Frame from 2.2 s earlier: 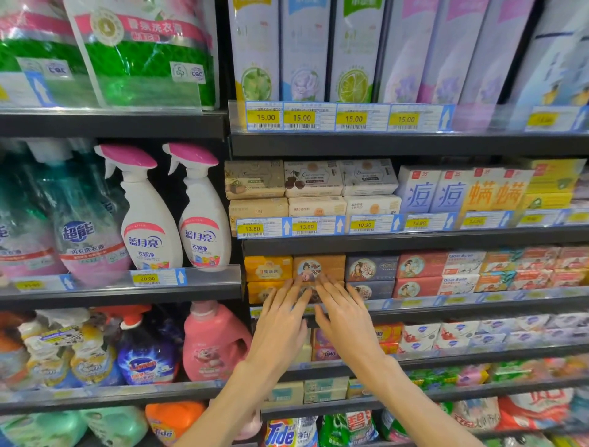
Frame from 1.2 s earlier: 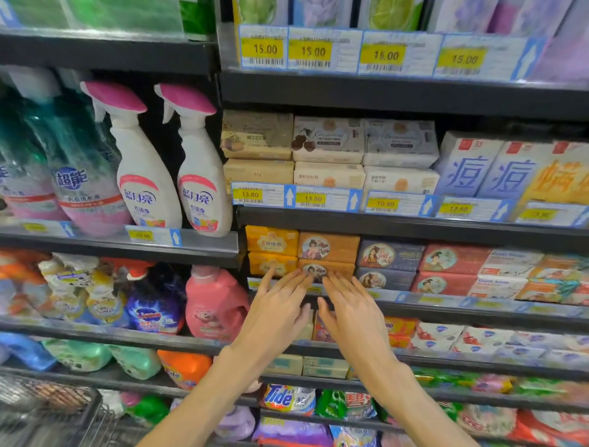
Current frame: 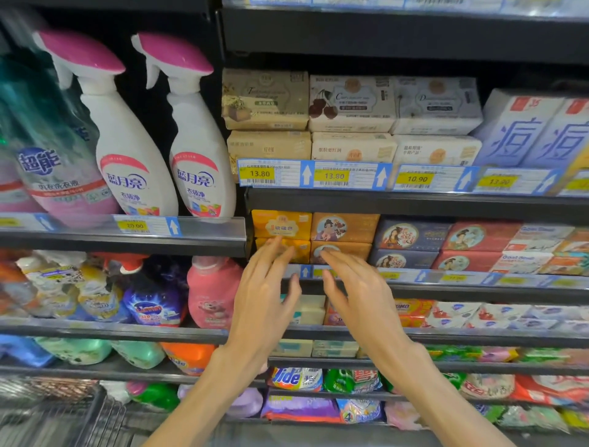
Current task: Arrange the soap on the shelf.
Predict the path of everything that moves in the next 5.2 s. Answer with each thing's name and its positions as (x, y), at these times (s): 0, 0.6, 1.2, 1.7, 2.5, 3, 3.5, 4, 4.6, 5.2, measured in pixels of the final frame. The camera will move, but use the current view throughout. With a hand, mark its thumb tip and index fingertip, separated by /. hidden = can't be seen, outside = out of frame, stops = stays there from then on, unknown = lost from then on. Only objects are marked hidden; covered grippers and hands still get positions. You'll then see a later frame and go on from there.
left hand: (294, 276)/(292, 249) (258, 233)/(259, 210) (264, 225)/(257, 205) (314, 241)/(309, 221) (315, 236)/(317, 214) (346, 261)/(351, 238) (415, 292)/(414, 268) (416, 289)/(413, 263) (410, 289)/(403, 261) (428, 292)/(421, 264)
right hand: (327, 274)/(323, 252) (313, 240)/(315, 223) (307, 225)/(314, 211) (346, 240)/(355, 220) (369, 231)/(377, 213) (395, 263)/(400, 241) (472, 290)/(472, 271) (478, 286)/(468, 266) stops

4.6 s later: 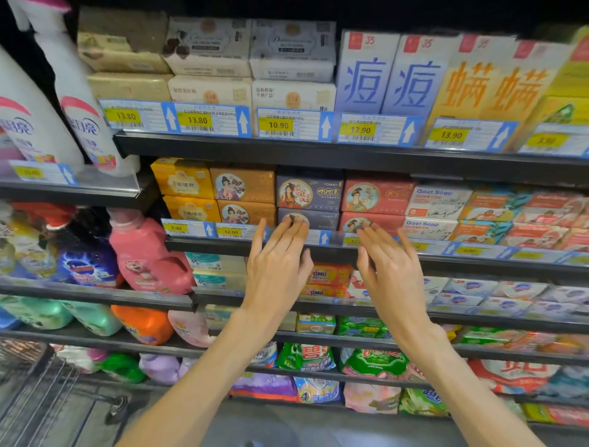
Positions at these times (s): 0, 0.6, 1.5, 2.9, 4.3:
left hand: (305, 248)/(301, 221) (322, 252)/(321, 226) (314, 249)/(314, 225) (308, 203)/(307, 175) (376, 222)/(373, 191)
right hand: (368, 248)/(364, 232) (369, 246)/(367, 232) (371, 246)/(368, 231) (354, 198)/(377, 174) (419, 217)/(436, 195)

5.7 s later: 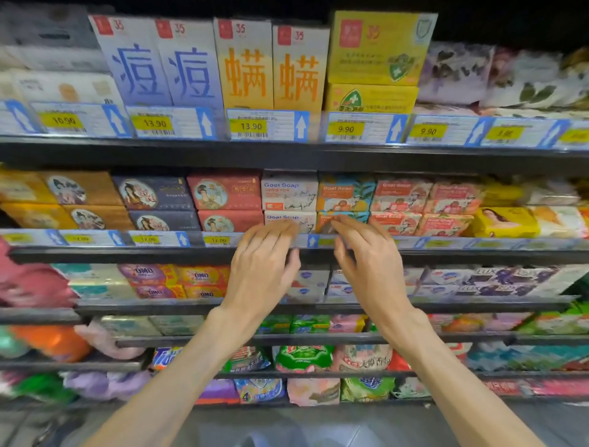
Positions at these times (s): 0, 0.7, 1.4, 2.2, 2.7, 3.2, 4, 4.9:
left hand: (290, 245)/(293, 224) (267, 191)/(263, 175) (266, 193)/(261, 176) (327, 194)/(315, 182) (321, 194)/(311, 189) (332, 211)/(329, 188) (423, 250)/(406, 227) (398, 220)/(397, 199)
right hand: (340, 236)/(337, 223) (311, 190)/(316, 176) (311, 190)/(319, 180) (381, 197)/(397, 194) (370, 191)/(378, 180) (382, 210)/(390, 195) (444, 246)/(450, 235) (450, 220)/(450, 204)

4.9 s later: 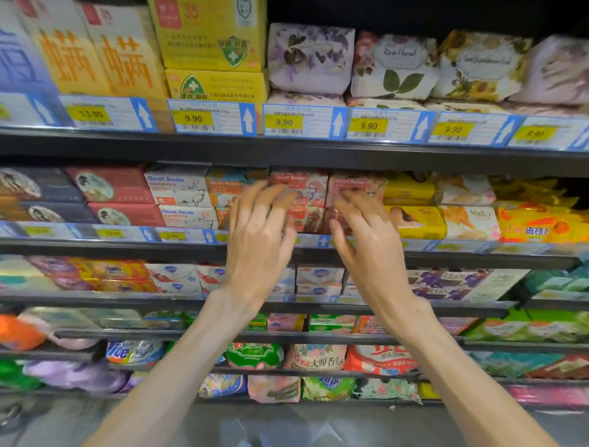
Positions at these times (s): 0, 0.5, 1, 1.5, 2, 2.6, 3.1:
left hand: (284, 216)/(284, 194) (271, 184)/(264, 178) (270, 182)/(264, 180) (322, 200)/(318, 179) (333, 189)/(323, 186) (332, 195)/(321, 196) (300, 218)/(303, 189)
right hand: (339, 218)/(342, 201) (322, 187)/(331, 180) (321, 182)/(326, 167) (377, 195)/(395, 203) (388, 194)/(398, 195) (385, 194)/(399, 202) (379, 211)/(389, 194)

